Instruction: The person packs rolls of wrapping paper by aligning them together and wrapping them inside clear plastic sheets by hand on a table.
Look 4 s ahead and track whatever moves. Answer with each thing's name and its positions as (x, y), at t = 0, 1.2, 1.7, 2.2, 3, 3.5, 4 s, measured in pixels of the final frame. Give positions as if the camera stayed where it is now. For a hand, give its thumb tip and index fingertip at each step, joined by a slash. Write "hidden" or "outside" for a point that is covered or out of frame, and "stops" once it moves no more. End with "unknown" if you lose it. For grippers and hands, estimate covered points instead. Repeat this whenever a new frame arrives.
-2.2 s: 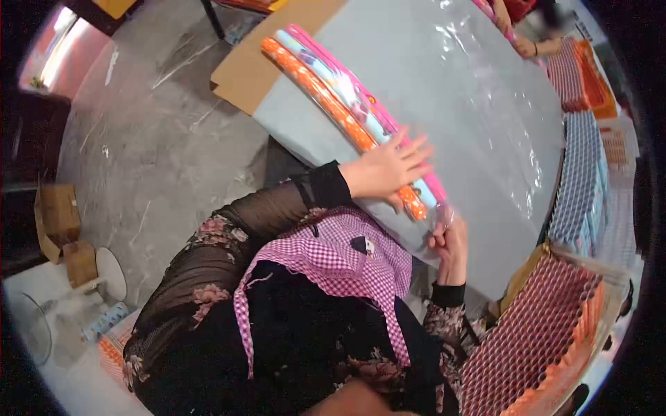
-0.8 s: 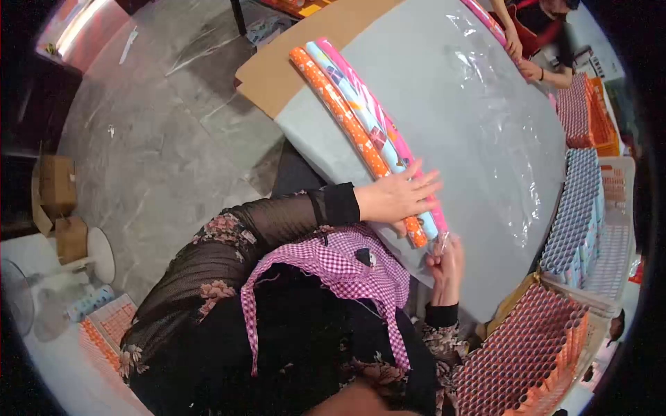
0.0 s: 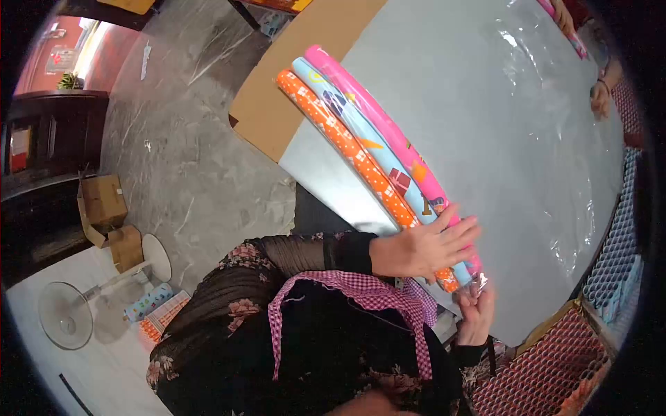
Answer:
three wrapping paper rolls in clear plastic sleeve: (393, 168) (408, 193) (399, 176) (401, 175) (418, 195) (416, 188) (410, 174)
right hand: (476, 281)/(476, 274) (476, 280)/(471, 278) (472, 279)/(470, 282) (480, 274)/(476, 280) (475, 286)/(470, 283) (458, 293)/(453, 301) (463, 285)/(460, 294)

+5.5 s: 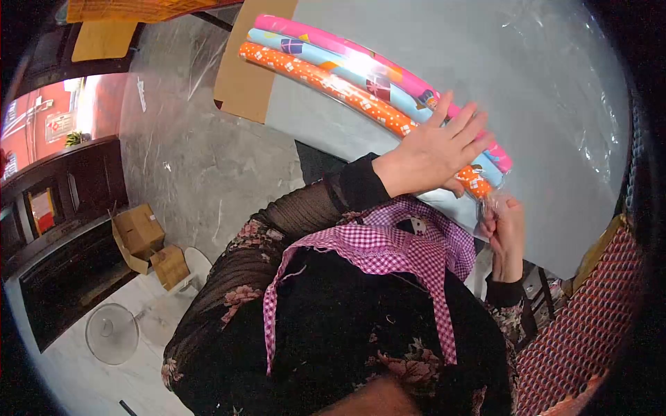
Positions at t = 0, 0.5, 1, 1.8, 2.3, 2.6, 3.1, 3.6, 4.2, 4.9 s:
three wrapping paper rolls in clear plastic sleeve: (383, 87) (385, 88) (405, 102) (392, 96) (387, 93) (388, 89) (394, 91) (398, 92) (371, 76) (375, 75)
left hand: (456, 190)/(489, 138) (459, 191)/(487, 138) (455, 178)/(482, 112) (403, 114)/(404, 62) (403, 116)/(404, 63) (406, 117)/(402, 62) (405, 110)/(403, 58) (389, 96)/(401, 59) (403, 102)/(397, 54) (295, 38)/(280, 13)
right hand: (490, 192)/(491, 205) (493, 192)/(490, 202) (500, 183)/(493, 184) (502, 175)/(503, 181) (503, 176)/(504, 181) (509, 184)/(506, 182) (566, 206)/(563, 186) (358, 108)/(388, 62) (451, 161)/(495, 126) (472, 164)/(510, 132)

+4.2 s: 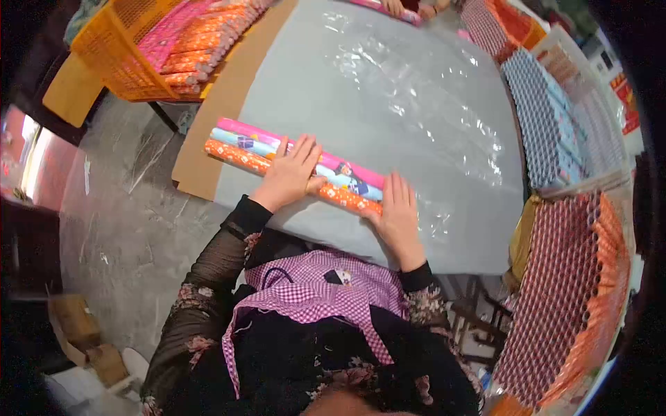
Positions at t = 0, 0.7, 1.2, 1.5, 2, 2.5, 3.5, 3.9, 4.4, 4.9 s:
three wrapping paper rolls in clear plastic sleeve: (300, 162) (301, 162) (305, 160) (311, 161) (308, 166) (328, 169) (333, 177) (334, 180) (323, 190) (328, 181)
left hand: (322, 178)/(316, 145) (246, 137)/(237, 116) (341, 176)/(333, 160) (397, 203)/(397, 188) (268, 144)/(263, 124) (271, 141)/(266, 121) (266, 148)/(266, 127) (312, 177)/(311, 147) unknown
right hand: (362, 213)/(388, 178) (379, 212)/(401, 179) (380, 207)/(401, 176) (380, 209)/(400, 177) (385, 208)/(404, 175) (265, 172)/(285, 136) (410, 215)/(423, 191) (428, 216)/(429, 213) (421, 212)/(420, 217) (421, 208)/(420, 218)

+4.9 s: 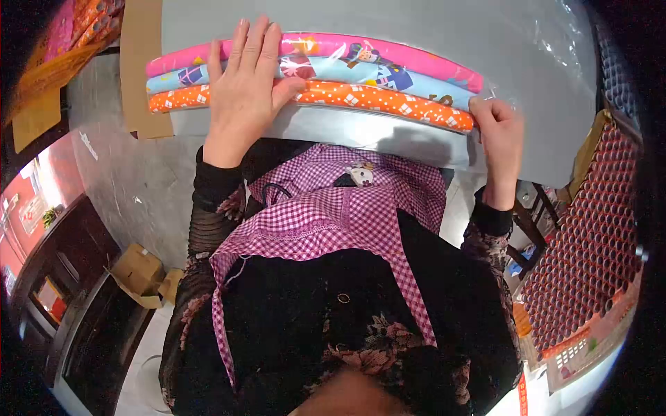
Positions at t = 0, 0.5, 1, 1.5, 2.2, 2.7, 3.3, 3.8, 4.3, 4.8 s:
three wrapping paper rolls in clear plastic sleeve: (310, 68) (313, 68) (313, 69) (311, 68) (314, 71) (313, 66) (299, 70) stops
right hand: (474, 98)/(473, 111) (483, 85)/(480, 85) (478, 82)/(477, 95) (482, 86)/(478, 96) (476, 104)/(473, 112) (474, 106)/(472, 113) (466, 124)/(465, 136) (466, 123)/(466, 137) (474, 130)/(484, 119) (453, 140)/(480, 80)

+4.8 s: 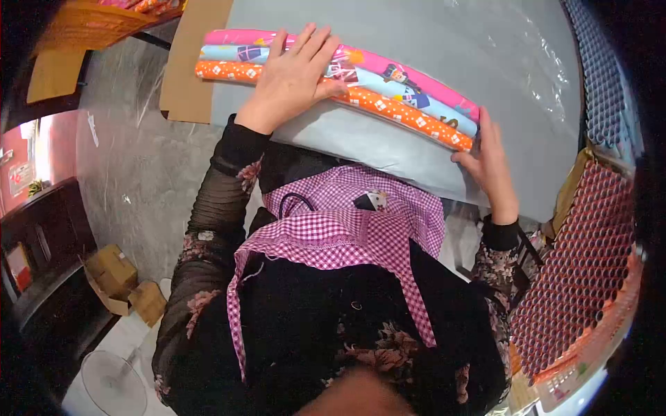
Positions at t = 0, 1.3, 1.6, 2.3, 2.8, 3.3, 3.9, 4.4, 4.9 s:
three wrapping paper rolls in clear plastic sleeve: (343, 74) (333, 69) (358, 61) (368, 56) (365, 50) (365, 53) (332, 37) (335, 49) (337, 41)
left hand: (344, 85)/(334, 37) (337, 107)/(334, 81) (371, 95)/(374, 51) (413, 161)/(429, 118) (413, 156)/(429, 117) (417, 153)/(429, 117) (384, 128)/(392, 93) (366, 129)/(366, 102) (318, 133)/(337, 49)
right hand: (457, 157)/(483, 106) (441, 211)/(438, 214) (442, 203)/(449, 218) (433, 189)/(441, 206) (433, 188)/(440, 205) (437, 180)/(436, 199) (435, 173)/(433, 190) (426, 169)/(425, 174) (440, 149)/(441, 154)

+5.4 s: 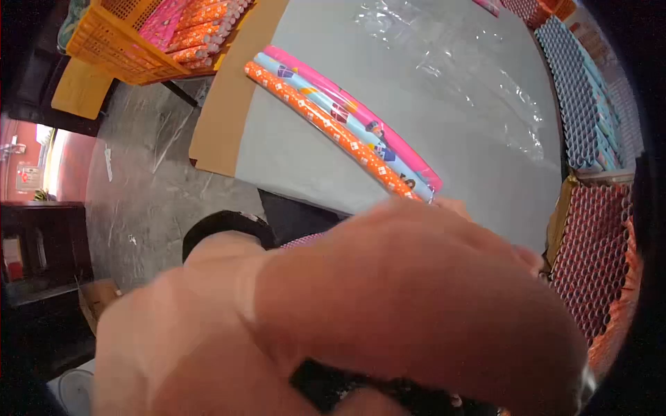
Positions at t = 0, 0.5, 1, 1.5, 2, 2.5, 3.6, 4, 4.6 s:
three wrapping paper rolls in clear plastic sleeve: (348, 118) (347, 120) (348, 123) (352, 127) (352, 123) (358, 131) (349, 126) (348, 124) (340, 115)
left hand: (247, 323)/(425, 239) (152, 342)/(299, 360) (128, 347)/(203, 393) (368, 121)/(371, 105) (396, 150)/(392, 115) (395, 148)/(391, 114) (397, 149)/(398, 123) stops
right hand: (429, 205)/(430, 207) (427, 206)/(427, 206) (427, 205)/(430, 208) (426, 206)/(429, 205) (436, 214)/(442, 213) (476, 210)/(476, 204) (436, 181)/(437, 196) (438, 180)/(441, 192) (390, 182)/(409, 147)

